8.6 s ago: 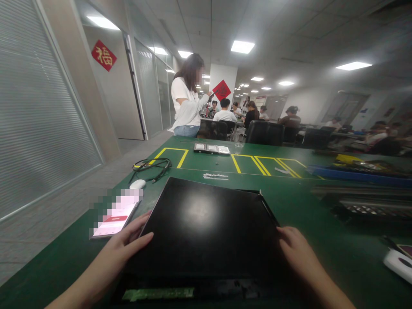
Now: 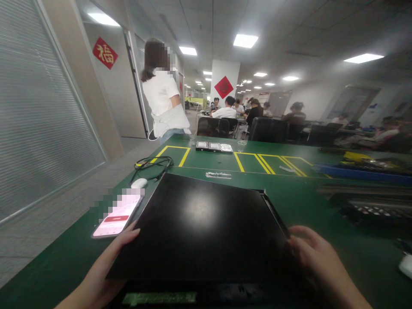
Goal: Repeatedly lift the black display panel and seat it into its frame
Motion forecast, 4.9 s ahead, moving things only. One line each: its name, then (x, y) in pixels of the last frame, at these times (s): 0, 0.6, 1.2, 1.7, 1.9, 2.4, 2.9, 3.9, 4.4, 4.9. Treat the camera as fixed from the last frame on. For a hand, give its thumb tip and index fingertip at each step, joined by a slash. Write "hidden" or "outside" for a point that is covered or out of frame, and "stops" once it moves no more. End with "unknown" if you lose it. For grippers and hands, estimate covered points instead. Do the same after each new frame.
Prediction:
right hand: (289, 235)/(287, 231) (290, 234)/(289, 232) (291, 235)/(288, 233) (291, 236)/(289, 236) (291, 236)/(289, 238) (290, 238)/(288, 241) (289, 237)/(287, 241) (289, 238)/(286, 244) stops

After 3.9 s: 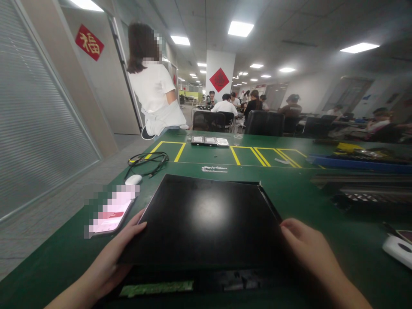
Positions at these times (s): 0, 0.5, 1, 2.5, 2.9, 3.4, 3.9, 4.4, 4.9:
left hand: (154, 223)/(146, 211) (152, 221)/(152, 209) (152, 221)/(151, 210) (155, 220)/(153, 208) (156, 221)/(154, 209) (156, 220)/(154, 208) (153, 219)/(152, 206) (149, 228)/(152, 213) (149, 233)/(152, 219)

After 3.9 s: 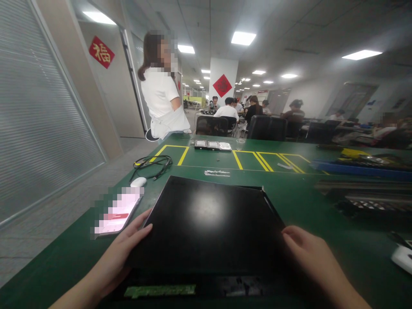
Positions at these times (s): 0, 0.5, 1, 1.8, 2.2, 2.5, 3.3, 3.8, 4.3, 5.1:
left hand: (158, 221)/(156, 208) (153, 230)/(156, 215) (153, 235)/(155, 221) (155, 233)/(157, 222) (157, 241)/(160, 223) (155, 260)/(168, 238) (145, 273)/(169, 243) (143, 272)/(167, 248) (145, 269)/(168, 250) (148, 235)/(154, 224)

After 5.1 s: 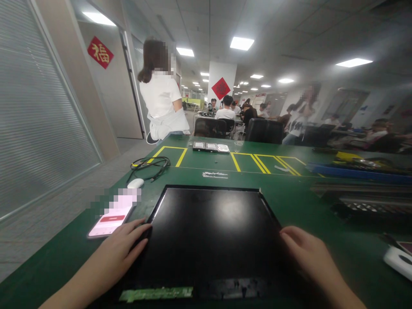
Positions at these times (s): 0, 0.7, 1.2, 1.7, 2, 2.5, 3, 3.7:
left hand: (145, 237)/(151, 226) (142, 237)/(153, 225) (142, 237)/(154, 224) (141, 238)/(156, 223) (141, 237)/(156, 222) (145, 232)/(150, 224) (142, 230)/(151, 219) (154, 230)/(148, 212)
right hand: (282, 233)/(278, 237) (282, 237)/(277, 231) (291, 241)/(277, 233) (291, 241)/(277, 235) (291, 241)/(278, 234) (291, 240)/(278, 234) stops

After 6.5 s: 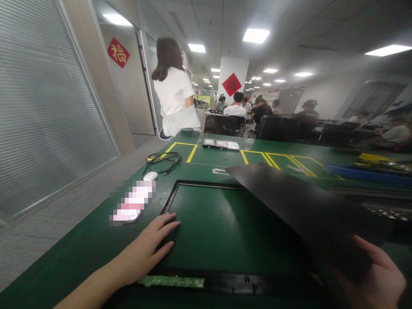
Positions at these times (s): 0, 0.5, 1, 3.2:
black display panel: hidden hidden (330, 227) (280, 214)
left hand: (170, 239)/(181, 223) (169, 240)/(181, 224) (171, 240)/(180, 224) (159, 210)/(163, 204)

